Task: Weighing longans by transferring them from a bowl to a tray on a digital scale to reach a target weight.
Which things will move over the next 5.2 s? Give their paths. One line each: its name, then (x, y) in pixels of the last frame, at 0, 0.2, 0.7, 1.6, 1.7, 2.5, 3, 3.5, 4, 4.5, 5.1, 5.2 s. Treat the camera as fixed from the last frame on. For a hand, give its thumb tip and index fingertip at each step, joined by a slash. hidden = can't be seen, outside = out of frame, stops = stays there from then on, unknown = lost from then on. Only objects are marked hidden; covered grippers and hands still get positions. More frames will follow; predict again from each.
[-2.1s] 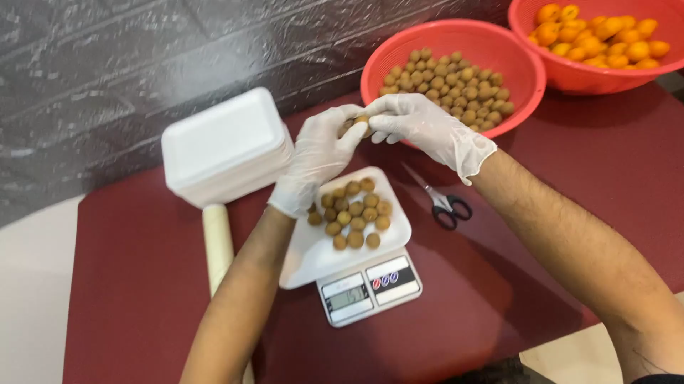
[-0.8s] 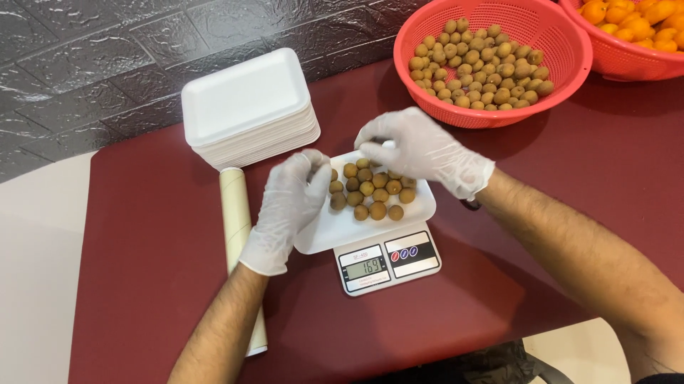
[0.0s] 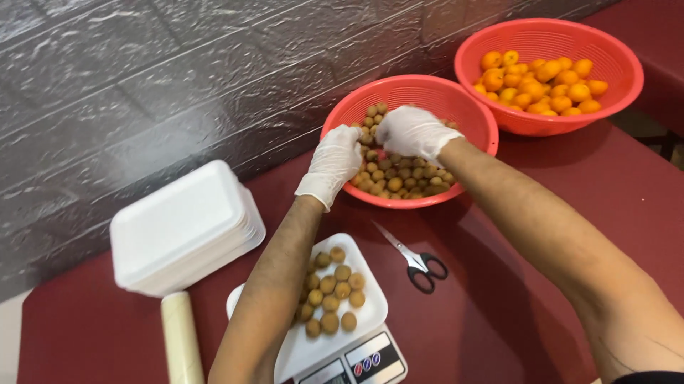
brown longan: hidden hidden hidden (307, 251) (301, 268) (281, 310) (284, 335) stops
brown longan: hidden hidden hidden hidden hidden hidden hidden hidden hidden (381, 142) (332, 210) (321, 239)
left hand: (357, 144)/(362, 139) (365, 157)/(369, 159) (371, 163)/(370, 165) (314, 237)/(310, 240) (306, 253)/(305, 257) (281, 311)/(280, 293) (279, 275)/(279, 271) (349, 170)/(351, 165) (375, 154)/(376, 153) (375, 143)/(374, 137) (334, 210)/(329, 203) (329, 241)/(324, 234)
right hand: (384, 148)/(374, 142) (389, 170)/(384, 160) (378, 165)/(382, 156) (312, 261)/(296, 234) (307, 274)/(296, 249) (299, 326)/(297, 308) (306, 253)/(303, 248) (395, 130)/(390, 121) (381, 145)/(383, 139) (381, 155)/(378, 137) (331, 228)/(321, 205) (321, 259)/(311, 235)

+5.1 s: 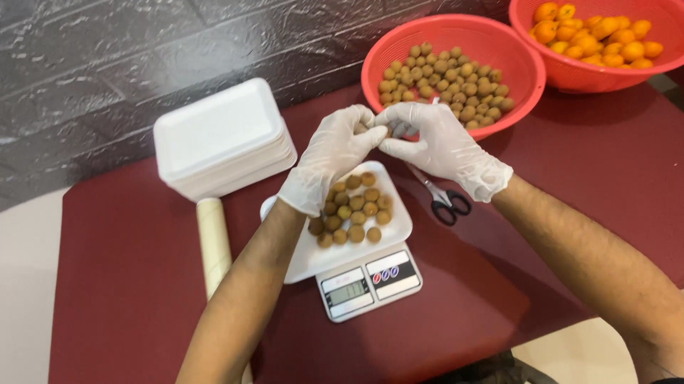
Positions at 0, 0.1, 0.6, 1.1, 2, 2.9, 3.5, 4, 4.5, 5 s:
brown longan: (385, 130) (373, 155) (369, 238) (387, 230) (382, 227) (381, 222) (379, 236) stops
brown longan: hidden hidden hidden hidden hidden hidden hidden hidden (430, 82) (397, 90)
left hand: (383, 134)/(377, 130) (376, 162)/(370, 157) (327, 216)/(328, 208) (325, 219)/(325, 210) (337, 218)/(336, 210) (343, 208)/(342, 203) (413, 98)/(413, 96) (418, 97)/(418, 99) (422, 84)/(420, 89) (401, 91)/(390, 96)
right hand: (380, 150)/(374, 125) (368, 178)/(361, 152) (371, 252)/(371, 236) (390, 247)/(395, 233) (380, 243)/(388, 227) (379, 234)/(389, 222) (439, 76)/(439, 66) (427, 112)/(426, 98) (426, 93)/(424, 83) (398, 107)/(393, 91)

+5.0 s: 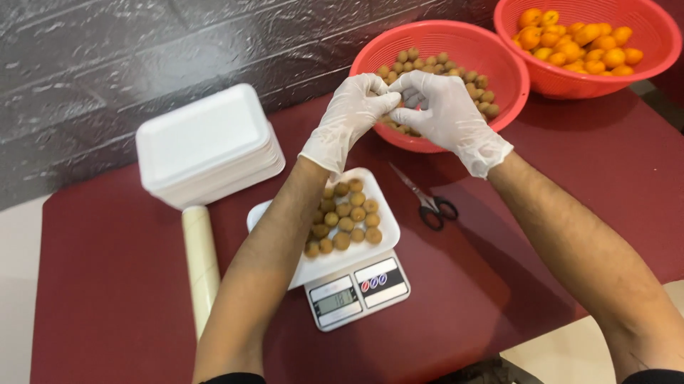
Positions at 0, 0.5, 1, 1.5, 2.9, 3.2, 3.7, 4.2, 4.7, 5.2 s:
brown longan: (393, 99) (309, 217) (306, 268) (313, 273) (304, 271) (297, 269) stops
brown longan: hidden hidden hidden hidden hidden hidden hidden hidden (420, 99) (364, 134)
left hand: (397, 99)/(386, 104) (316, 216)/(315, 205) (306, 281)/(303, 260) (310, 284)/(308, 267) (305, 264)/(295, 251) (315, 219)/(304, 212) (401, 98)/(399, 101) (401, 112)/(410, 114) (413, 101)/(415, 105) (364, 138)/(355, 138)
right hand: (394, 116)/(389, 100) (308, 233)/(300, 212) (318, 275)/(314, 261) (324, 279)/(325, 270) (384, 254)/(392, 249) (392, 184)/(388, 175) (433, 76)/(428, 72) (424, 117)/(419, 108) (422, 109)/(422, 99) (357, 144)/(359, 134)

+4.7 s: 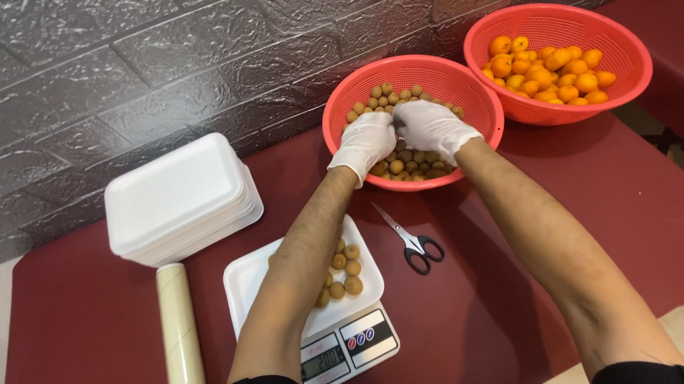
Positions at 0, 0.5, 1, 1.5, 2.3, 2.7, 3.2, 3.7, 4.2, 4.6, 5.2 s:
brown longan: (397, 124) (340, 168) (260, 289) (269, 292) hidden hidden hidden hidden hidden (264, 285) (264, 285)
brown longan: hidden hidden hidden hidden hidden hidden hidden (396, 122) (367, 132) (289, 194) (247, 246)
left hand: (390, 127)/(392, 130) (341, 171)/(332, 172) (269, 295)/(264, 283) (270, 299)/(261, 287) (293, 224)/(288, 225) (353, 134)/(350, 138) (389, 134)/(385, 132) (390, 122)/(390, 120) (373, 129)/(364, 123) (296, 189)/(291, 175) (258, 246)/(251, 233)
right hand: (399, 132)/(400, 123) (333, 179)/(334, 170) (269, 301)/(271, 282) (280, 285)/(279, 271) (304, 240)/(304, 229) (373, 126)/(371, 117) (406, 129)/(401, 126) (399, 132)/(398, 125) (367, 148)/(363, 125) (297, 207)/(287, 184) (262, 252)/(257, 238)

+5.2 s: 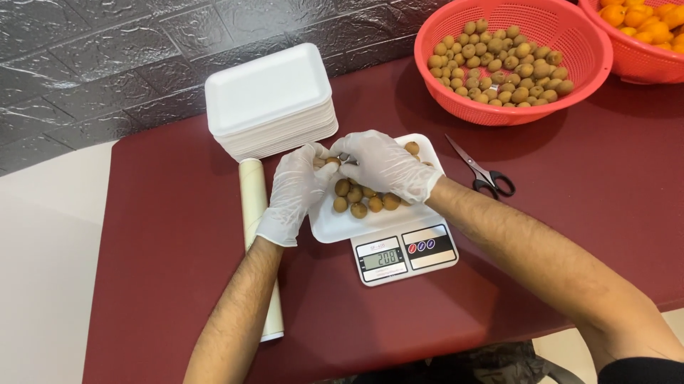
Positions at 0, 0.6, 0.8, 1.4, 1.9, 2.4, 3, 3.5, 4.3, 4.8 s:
brown longan: (332, 162) (328, 167) (326, 163) (331, 173) (334, 181) stops
brown longan: hidden hidden hidden hidden hidden (499, 68) (388, 115) (317, 167) (308, 169) (309, 176)
left hand: (336, 169)/(330, 157) (336, 171)/(332, 169) (333, 166)/(333, 167) (440, 76)/(439, 81) (475, 94)/(472, 98) (495, 73)/(496, 74) (385, 118)/(384, 112) (319, 173)/(317, 163) (308, 176)/(310, 173) (379, 92)/(380, 102)
right hand: (341, 173)/(339, 160) (341, 174)/(344, 167) (342, 165)/(342, 161) (483, 58)/(478, 55) (484, 112)/(486, 101) (492, 85)/(492, 70) (382, 132)/(378, 108) (327, 179)/(325, 167) (320, 176)/(319, 162) (443, 57)/(439, 55)

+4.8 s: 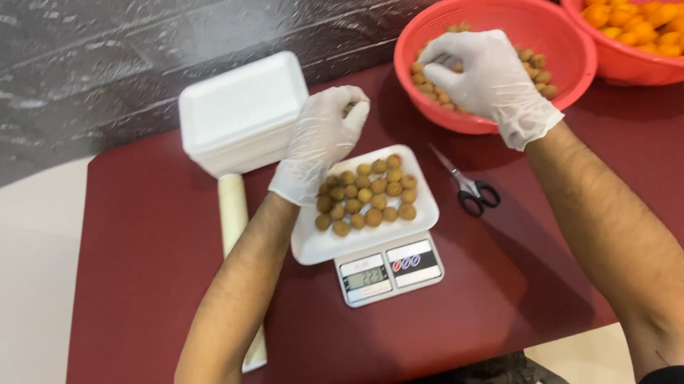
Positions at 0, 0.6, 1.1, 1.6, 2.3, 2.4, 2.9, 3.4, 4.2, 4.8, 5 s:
brown longan: hidden hidden hidden (454, 73) (306, 196) (300, 201) (296, 208) (306, 211) stops
left hand: (362, 107)/(364, 117) (439, 106)/(441, 109) (446, 108)/(444, 108) (442, 78)/(441, 77) (303, 202)/(298, 193) (297, 206)/(294, 199) (295, 210)/(296, 205) (286, 194)/(288, 197) (288, 155)/(288, 156) (285, 200)/(290, 194) (288, 199)/(291, 192)
right hand: (428, 68)/(424, 66) (459, 115)/(454, 107) (453, 111)/(457, 103) (446, 86)/(448, 69) (308, 210)/(305, 196) (302, 215)/(303, 201) (299, 216)/(306, 202) (304, 179)/(309, 170) (421, 143)/(418, 133) (417, 178)/(413, 162) (418, 177)/(415, 163)

